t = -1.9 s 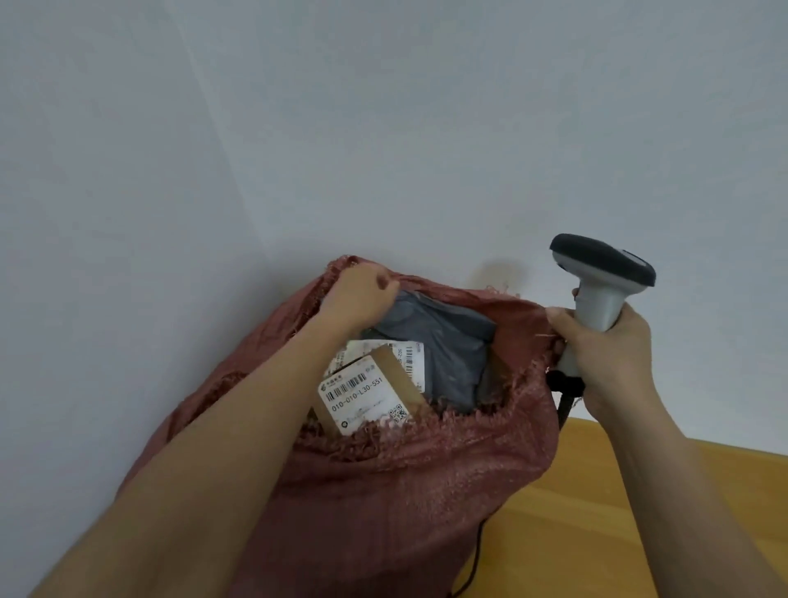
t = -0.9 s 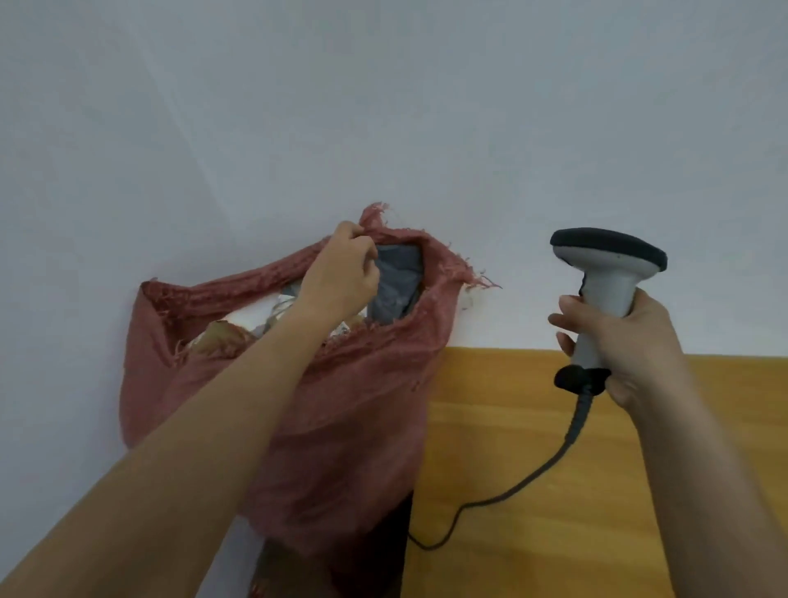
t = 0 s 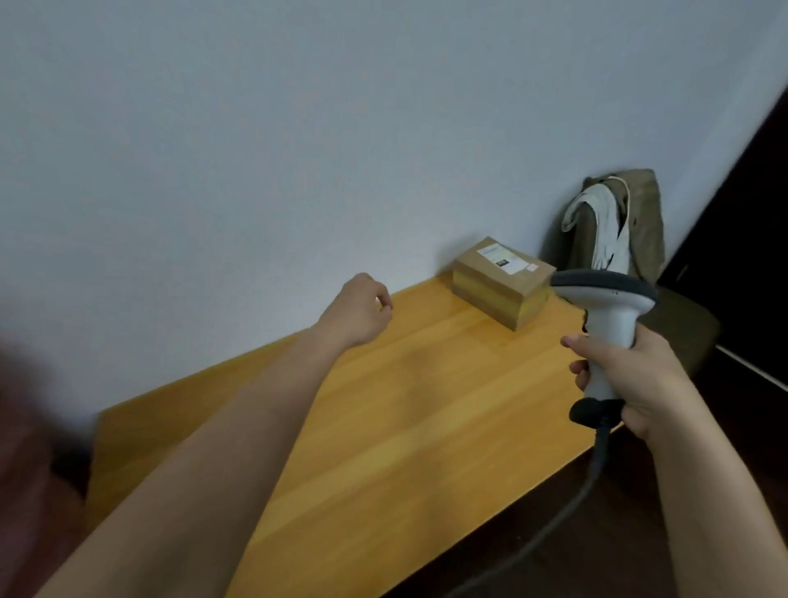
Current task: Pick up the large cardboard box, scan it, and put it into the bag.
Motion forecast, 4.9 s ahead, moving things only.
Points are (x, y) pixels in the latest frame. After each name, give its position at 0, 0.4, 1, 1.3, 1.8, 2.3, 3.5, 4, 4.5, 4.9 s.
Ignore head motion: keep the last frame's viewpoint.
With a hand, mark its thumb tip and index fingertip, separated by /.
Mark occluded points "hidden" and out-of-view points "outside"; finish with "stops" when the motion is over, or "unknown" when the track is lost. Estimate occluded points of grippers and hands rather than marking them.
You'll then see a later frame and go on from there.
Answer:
gray and black barcode scanner: (609, 325) (628, 271) (572, 258) (553, 259) (508, 290) (401, 368) (254, 384) (259, 371) (262, 363) (268, 352)
large taped cardboard box: (502, 282) (502, 282) (502, 282) (501, 275) (453, 306) (340, 396) (267, 471) stops
left hand: (386, 306)/(390, 311) (444, 297)/(443, 300) (495, 289)/(488, 288) (509, 285)/(499, 275) (472, 320)/(451, 308) (360, 419)/(333, 409) (281, 495)/(236, 513) (280, 498)/(245, 511) (280, 498)/(251, 509) (283, 507)/(264, 525)
right hand: (563, 335)/(580, 328) (596, 278)/(613, 273) (552, 263)/(561, 258) (542, 270)/(551, 255) (499, 301)/(501, 290) (393, 386)/(394, 368) (239, 372)/(243, 393) (242, 356)/(251, 381) (246, 352)/(257, 376) (250, 340)/(263, 365)

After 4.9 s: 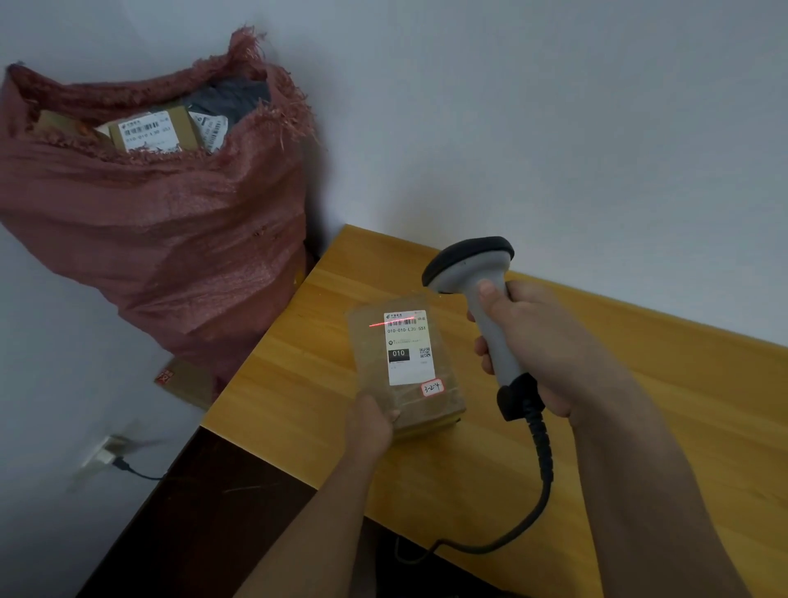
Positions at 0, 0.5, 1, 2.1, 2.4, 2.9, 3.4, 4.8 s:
gray and black barcode scanner: (484, 301) (476, 303) (477, 309) (393, 280) (241, 146) (137, 60) (133, 35) outside
large taped cardboard box: (405, 366) (399, 366) (399, 365) (314, 198) (151, 39) (78, 79) (79, 80) (93, 74)
red woven sack: (170, 212) (170, 212) (170, 212) (170, 212) (170, 212) (170, 212) (214, 237) (205, 234)
left hand: (396, 408)/(376, 405) (397, 400)/(377, 394) (396, 399)/(381, 392) (280, 246)/(269, 219) (139, 131)/(128, 98) (31, 65)/(45, 92) (32, 95)/(42, 97) (31, 28)/(22, 46)
right hand: (478, 277)/(469, 308) (470, 278)/(461, 313) (474, 289)/(461, 318) (353, 274)/(388, 264) (199, 146)/(236, 119) (111, 63)/(130, 36) (91, 37)/(144, 18) (110, 9)/outside

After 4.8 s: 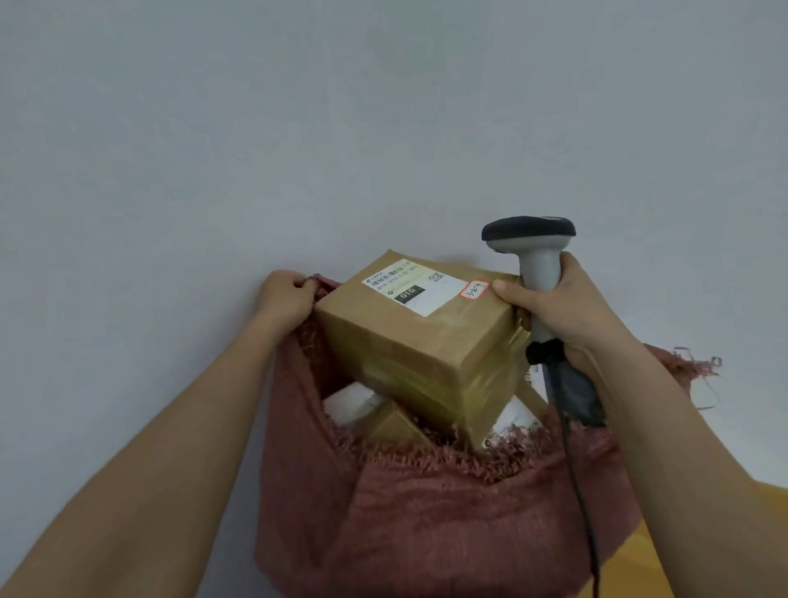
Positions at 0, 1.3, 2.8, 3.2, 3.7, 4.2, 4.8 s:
gray and black barcode scanner: (537, 271) (584, 326) (754, 428) (726, 398) (753, 407) (705, 387) (707, 331)
large taped cardboard box: (421, 340) (470, 423) (529, 402) (583, 427) (643, 464) (586, 453) (586, 453)
red woven sack: (443, 487) (457, 528) (448, 500) (426, 501) (442, 510) (433, 506) (421, 497)
left hand: (310, 279)/(307, 302) (450, 548)/(443, 540) (558, 332)/(516, 259) (582, 465)/(603, 399) (629, 404)/(650, 405) (315, 381)/(299, 374) (249, 316)/(251, 313)
right hand: (492, 284)/(524, 267) (519, 327)/(562, 321) (685, 402)/(674, 399) (663, 396)/(657, 379) (686, 406)/(662, 381) (651, 391)/(648, 383) (640, 342)/(651, 326)

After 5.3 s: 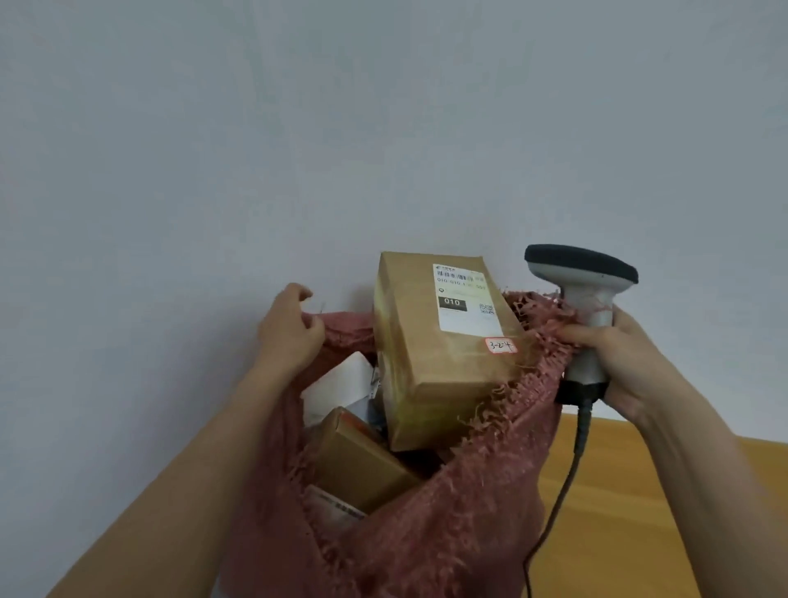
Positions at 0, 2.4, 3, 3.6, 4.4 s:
gray and black barcode scanner: (586, 306) (515, 300) (467, 304) (654, 238) (641, 213)
large taped cardboard box: (446, 345) (410, 358) (367, 330) (367, 311) (367, 311)
red woven sack: (406, 493) (412, 456) (377, 449) (389, 416) (396, 397)
left hand: (312, 316)/(311, 299) (331, 337)/(330, 344) (300, 256)/(305, 273) (255, 194)/(265, 210) (260, 210)/(263, 224)
right hand: (548, 332)/(545, 311) (482, 330)/(478, 290) (421, 315)/(445, 304) (587, 246)/(626, 248) (573, 230)/(613, 223)

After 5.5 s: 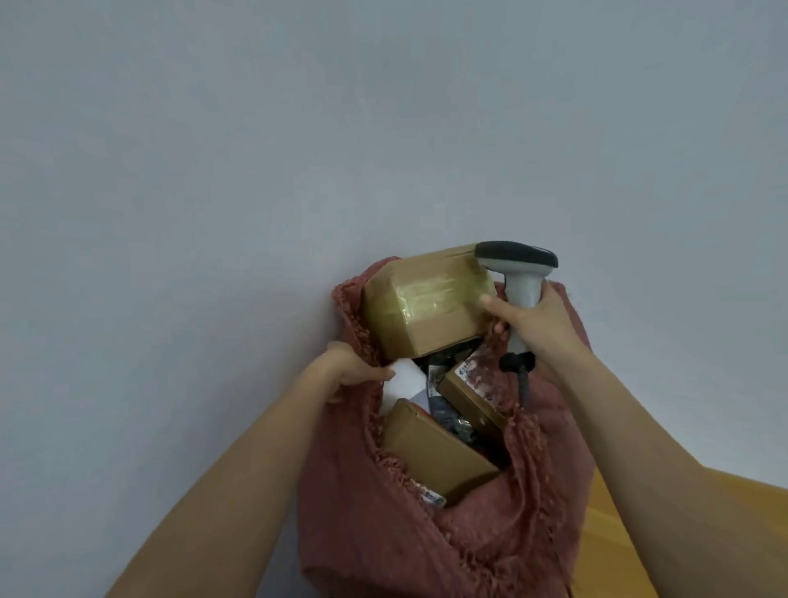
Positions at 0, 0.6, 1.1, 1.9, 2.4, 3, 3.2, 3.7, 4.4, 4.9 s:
gray and black barcode scanner: (521, 290) (463, 315) (565, 319) (605, 302) (570, 333) (645, 388) (643, 390) (785, 434) outside outside
large taped cardboard box: (427, 301) (380, 325) (388, 313) stops
red woven sack: (443, 462) (449, 450) (449, 456) (438, 451) (433, 482) (433, 465) (441, 460) (441, 444) stops
left hand: (393, 373)/(346, 367) (302, 307)/(313, 302) (305, 321)/(309, 324) (295, 297)/(301, 298) (406, 363)/(387, 363) (383, 323)/(386, 311) (408, 325)/(410, 330) (543, 377)/(530, 413) (472, 558)/(457, 593) outside
right hand: (479, 295)/(503, 288) (447, 343)/(451, 312) (521, 341)/(563, 311) (553, 311)/(569, 308) (532, 330)/(546, 330) (600, 391)/(610, 390) (602, 389)/(609, 391) (774, 409)/(733, 411) outside outside

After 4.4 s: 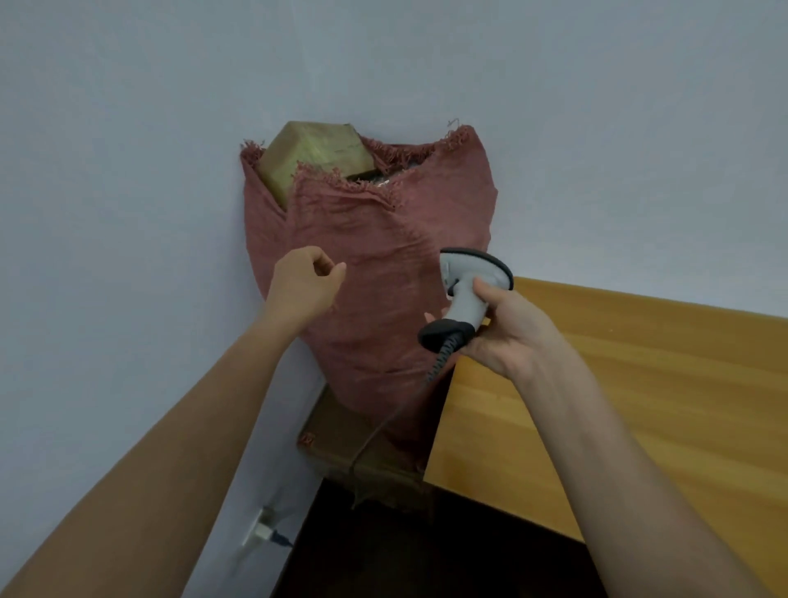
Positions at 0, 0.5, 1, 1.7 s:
gray and black barcode scanner: (468, 296) (591, 355) (602, 361) (525, 402)
left hand: (342, 261)/(332, 278) (470, 299)/(465, 309) (554, 292)/(553, 297) (494, 323)/(498, 326)
right hand: (463, 281)/(451, 298) (595, 362)/(580, 367) (597, 379)/(614, 366) (515, 411)/(537, 411)

